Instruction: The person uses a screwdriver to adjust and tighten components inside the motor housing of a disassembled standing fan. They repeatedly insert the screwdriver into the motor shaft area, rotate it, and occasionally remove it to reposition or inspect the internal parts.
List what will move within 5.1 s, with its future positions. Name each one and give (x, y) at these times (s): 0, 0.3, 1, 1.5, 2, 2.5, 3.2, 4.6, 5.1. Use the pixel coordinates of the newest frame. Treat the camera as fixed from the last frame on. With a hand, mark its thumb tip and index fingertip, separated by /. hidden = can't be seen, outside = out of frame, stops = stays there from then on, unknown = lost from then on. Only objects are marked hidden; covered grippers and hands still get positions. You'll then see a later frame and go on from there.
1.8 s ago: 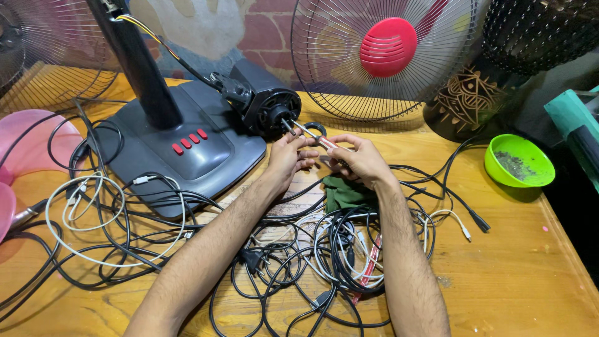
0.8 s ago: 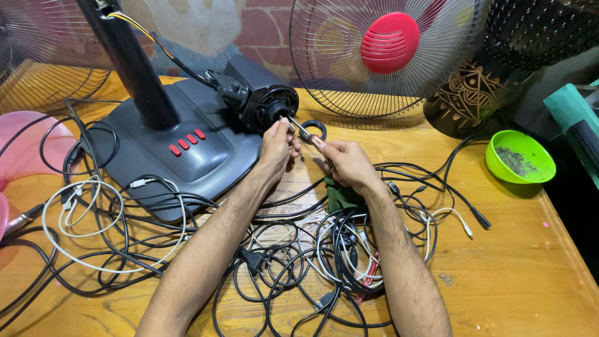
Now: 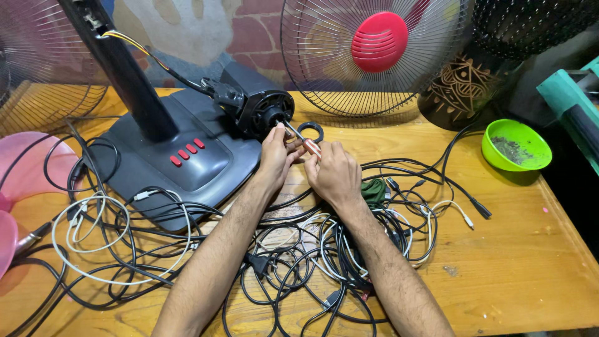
screwdriver with red and black patterned handle: (310, 145) (304, 144) (302, 145) (299, 141) (298, 139) (300, 140) (305, 141) stops
left hand: (279, 125)/(289, 133) (274, 124)/(289, 128) (274, 126)/(288, 125) (276, 127)/(288, 131) (301, 136)/(291, 129) (297, 134)/(290, 128) (300, 135)/(288, 128) stops
right hand: (313, 154)/(319, 149) (311, 159)/(311, 142) (310, 155)/(312, 140) (303, 162)/(301, 144) (299, 163)/(304, 142) (302, 157)/(308, 140) (306, 151)/(316, 132) (314, 155)/(319, 136) (303, 160)/(319, 131)

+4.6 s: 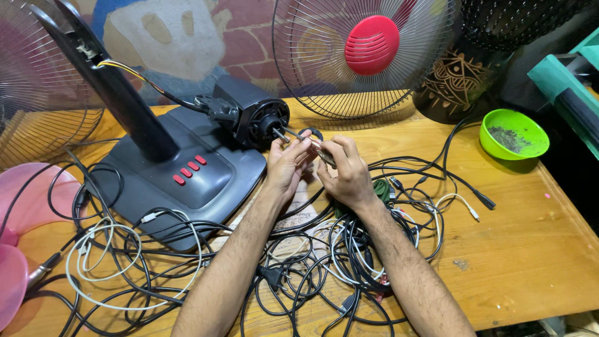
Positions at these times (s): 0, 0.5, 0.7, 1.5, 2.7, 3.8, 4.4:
left hand: (305, 141)/(292, 134) (306, 139)/(293, 134) (306, 140)/(294, 135) (305, 144)/(289, 135) (303, 146)/(289, 136) (301, 142)/(288, 135) (301, 140)/(303, 138)
right hand: (321, 161)/(325, 142) (311, 168)/(325, 137) (315, 157)/(333, 132) (313, 157)/(318, 140) (316, 158)/(321, 147) (317, 161)/(319, 147) (311, 162)/(324, 142)

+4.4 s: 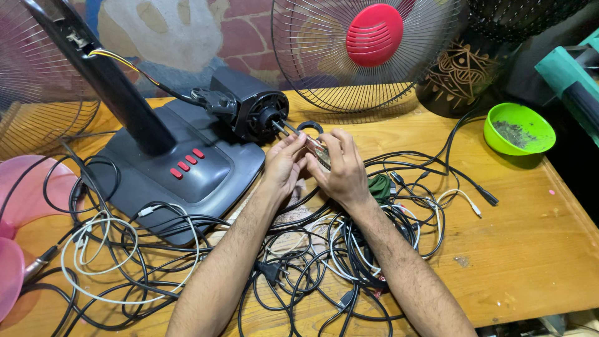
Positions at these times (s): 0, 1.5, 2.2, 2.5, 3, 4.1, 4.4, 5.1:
screwdriver with red and black patterned handle: (313, 145) (312, 139) (310, 138) (310, 137) (309, 137) (322, 138) (336, 137) (332, 142)
left hand: (300, 135)/(302, 133) (284, 126)/(300, 128) (285, 124)/(302, 126) (285, 125)/(302, 125) (284, 125)/(303, 125) (283, 126)/(303, 127) (281, 125)/(307, 142) (284, 136)/(286, 126)
right hand: (310, 158)/(323, 137) (318, 149)/(327, 133) (320, 146)/(328, 127) (316, 151)/(320, 135) (316, 148)/(321, 134) (334, 149)/(339, 138) (347, 142)/(354, 134) (342, 145)/(346, 141)

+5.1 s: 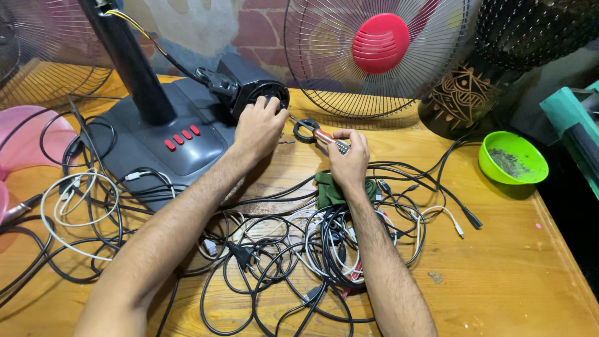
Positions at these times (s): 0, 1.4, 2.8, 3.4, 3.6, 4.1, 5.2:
screwdriver with red and black patterned handle: (323, 136) (308, 149) (311, 142) stops
black plastic ring nut: (306, 131) (306, 131) (308, 124) (277, 101) (224, 94) (24, 120) outside
left hand: (278, 124)/(282, 114) (269, 130)/(275, 120) (266, 136)/(272, 116) (240, 132)/(238, 116) (190, 132)/(175, 103) (18, 165)/outside outside
right hand: (333, 141)/(337, 137) (320, 161)/(321, 145) (318, 135)/(315, 130) (303, 119)/(287, 103) (255, 113)/(239, 98) (62, 132)/(38, 123) outside

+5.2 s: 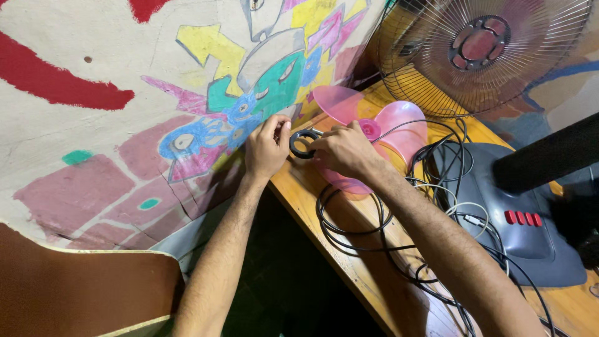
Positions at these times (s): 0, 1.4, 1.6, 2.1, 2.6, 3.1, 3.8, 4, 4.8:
black plastic ring nut: (304, 144) hidden (288, 154) stops
left hand: (288, 123)/(286, 120) (327, 131)/(326, 129) (389, 154)/(390, 148) (558, 293)/(561, 283) outside outside outside outside outside
right hand: (319, 159)/(311, 150) (372, 169)/(368, 152) (427, 182)/(423, 164) outside outside outside outside outside outside

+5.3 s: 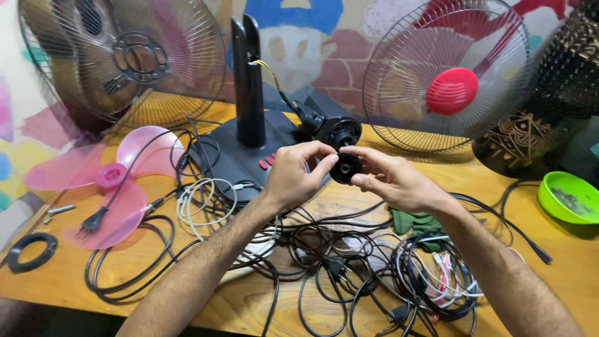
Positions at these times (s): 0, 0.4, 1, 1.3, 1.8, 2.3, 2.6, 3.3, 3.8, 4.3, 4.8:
black round fan blade cap: (345, 168) (250, 168) (111, 196) (95, 210) (86, 211) (86, 216) (90, 214) (79, 208) stops
left hand: (334, 159)/(332, 156) (227, 159)/(227, 155) (57, 211)/(49, 207) (60, 244)/(44, 237) (90, 248)/(58, 238) (98, 247)/(78, 248) (93, 244)/(76, 245) (105, 226)/(96, 223) (225, 188)/(219, 181) (325, 165)/(319, 162) (359, 151)/(352, 152)
right hand: (354, 181)/(343, 152) (263, 159)/(245, 153) (104, 198)/(93, 185) (78, 215)/(63, 198) (76, 216)/(70, 206) (72, 220)/(64, 207) (79, 219)/(68, 208) (123, 209)/(116, 197) (230, 175)/(228, 162) (363, 120)/(364, 113) (377, 137)/(379, 139)

